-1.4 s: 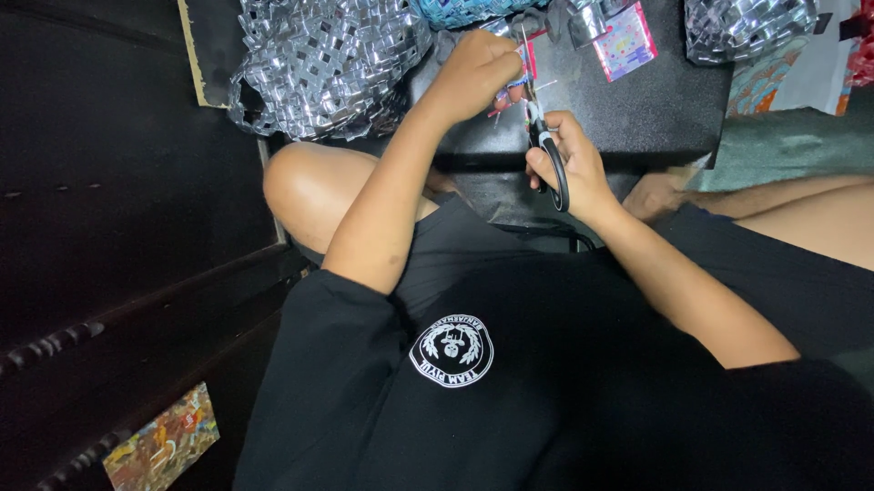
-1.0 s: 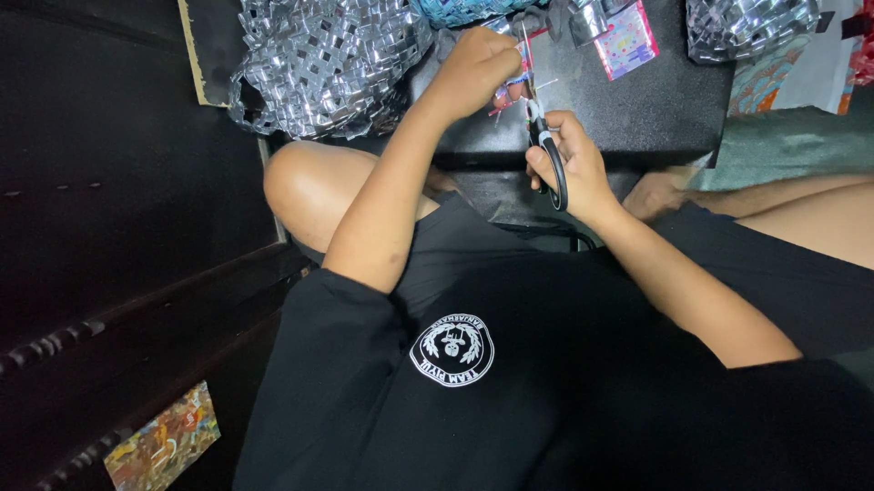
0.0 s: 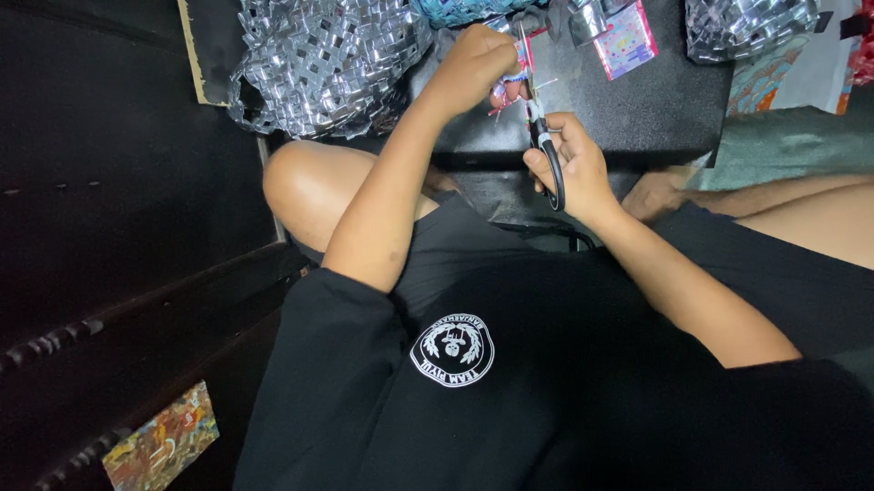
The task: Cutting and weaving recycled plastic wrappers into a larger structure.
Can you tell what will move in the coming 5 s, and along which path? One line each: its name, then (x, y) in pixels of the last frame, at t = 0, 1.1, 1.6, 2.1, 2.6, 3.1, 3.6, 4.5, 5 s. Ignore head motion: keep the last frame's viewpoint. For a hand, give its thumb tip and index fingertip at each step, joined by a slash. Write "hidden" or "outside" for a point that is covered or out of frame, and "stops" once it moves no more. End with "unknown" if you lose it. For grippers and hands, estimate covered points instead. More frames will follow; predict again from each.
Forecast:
black and white scissors: (538, 120) (581, 94) (584, 84) (584, 84) (584, 84) (584, 84) (584, 84) (589, 101) (548, 114)
small pink wrapper piece: (518, 65) (534, 69) (538, 120) (562, 76) (560, 88) (562, 94) (535, 96) (507, 62) (504, 44)
left hand: (513, 59)/(510, 87) (535, 70)/(533, 82) (518, 139)/(515, 133) (547, 96)/(553, 71) (543, 95)/(556, 75) (535, 104)/(542, 77) (510, 110)/(514, 96) (505, 67)/(486, 65) (498, 71)/(501, 30)
right hand: (526, 154)/(536, 127) (591, 130)/(603, 93) (555, 128)/(550, 100) (592, 95)/(592, 92) (584, 102)/(586, 94) (591, 103)/(587, 92) (594, 98)/(604, 64) (597, 140)/(613, 104) (536, 153)/(549, 118)

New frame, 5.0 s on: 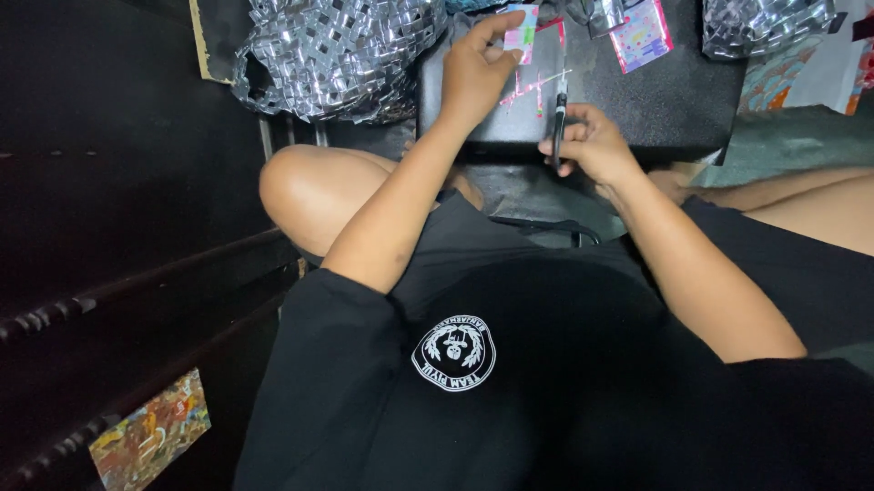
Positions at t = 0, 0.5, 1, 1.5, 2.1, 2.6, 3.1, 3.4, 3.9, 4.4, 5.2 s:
black and white scissors: (561, 106) (540, 129) (543, 121) stops
small pink wrapper piece: (520, 33) (523, 48) (526, 56) (528, 57) (528, 58) (528, 60) stops
left hand: (512, 60)/(518, 18) (523, 77)/(520, 36) (525, 84)/(523, 43) (527, 83)/(526, 42) stops
right hand: (546, 145)/(560, 111) (527, 145)/(526, 140) (530, 135)/(529, 136) (532, 130)/(533, 134) (534, 130)/(532, 136) (534, 132)/(533, 136) (537, 128)/(534, 138) (537, 128)/(536, 135) (539, 124)/(535, 130) (536, 130)/(535, 138) (535, 130)/(534, 135)

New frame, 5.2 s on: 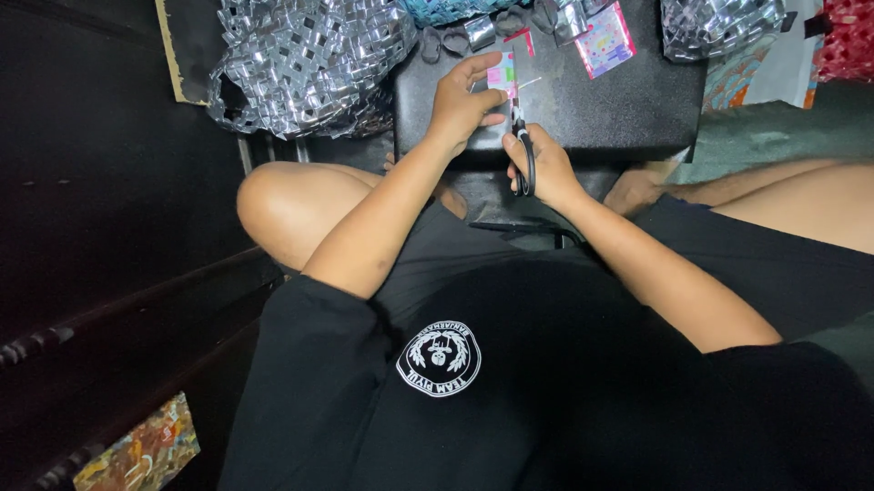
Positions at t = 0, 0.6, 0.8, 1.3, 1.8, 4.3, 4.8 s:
black and white scissors: (519, 124) (519, 124) (518, 125) (521, 120) (521, 121) (542, 94) (542, 94)
right hand: (509, 138)/(509, 142) (509, 137)/(508, 143) (505, 141)/(508, 145) (515, 129)/(510, 140) (511, 135)/(509, 138) (594, 68)/(618, 38) (619, 55)/(629, 44)

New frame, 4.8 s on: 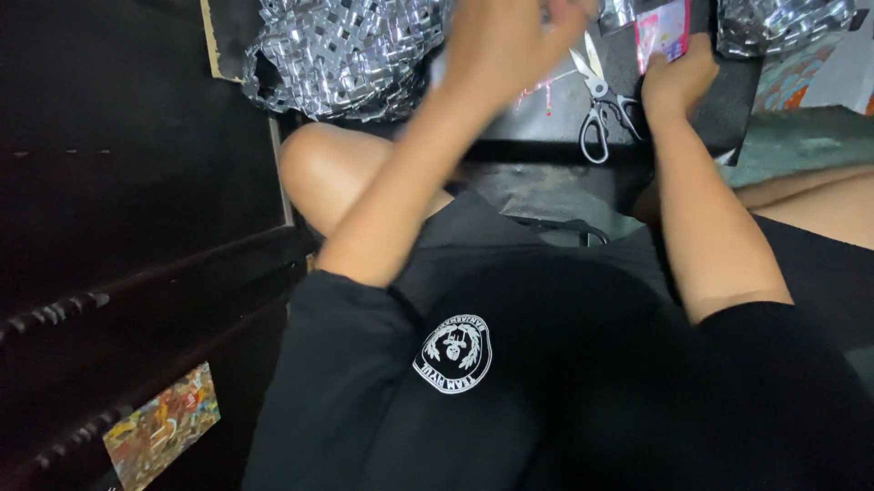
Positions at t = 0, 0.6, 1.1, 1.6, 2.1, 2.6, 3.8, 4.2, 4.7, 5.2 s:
black and white scissors: (598, 93) (598, 93) (594, 102) (595, 105) (567, 142) (574, 124) stops
pink Klin wrapper: (662, 35) (590, 55) (586, 48) (563, 32) (549, 40) (566, 52) (571, 54) (570, 53) (571, 58) (573, 66)
left hand: (586, 6)/(560, 18) (580, 64)/(574, 16) (575, 54)/(577, 40) (539, 37)/(542, 19) (524, 41)/(514, 19) (544, 56)/(535, 25) (552, 57)/(545, 32) (550, 57)/(545, 32) (553, 63)/(548, 37) (553, 69)/(550, 46)
right hand: (667, 59)/(679, 48) (644, 60)/(654, 14) (600, 143)/(619, 109) (615, 136)/(620, 106) (551, 173)/(556, 150) (554, 151)/(559, 134) stops

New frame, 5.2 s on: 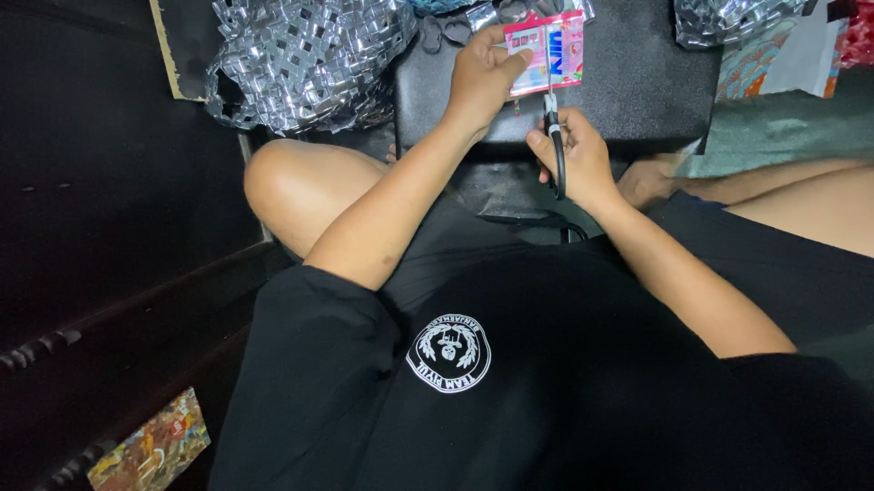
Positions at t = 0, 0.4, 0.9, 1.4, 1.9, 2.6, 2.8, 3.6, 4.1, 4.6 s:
black and white scissors: (552, 112) (552, 111) (552, 110) (551, 114) (579, 101) (553, 112) stops
pink Klin wrapper: (545, 55) (547, 61) (544, 63) (520, 46) (533, 41) (528, 39) (527, 39) (527, 42) stops
left hand: (525, 59)/(521, 36) (528, 64)/(522, 34) (528, 66)/(524, 40) (517, 46)/(504, 19) (530, 62)/(518, 32) (527, 45)/(526, 22) (525, 43)/(523, 21) (526, 46)/(523, 28) (525, 45)/(523, 26) (529, 51)/(526, 33)
right hand: (532, 137)/(541, 128) (533, 135)/(542, 127) (532, 134)/(542, 129) (534, 138)/(541, 131) (557, 120)/(565, 109) (538, 137)/(541, 127) stops

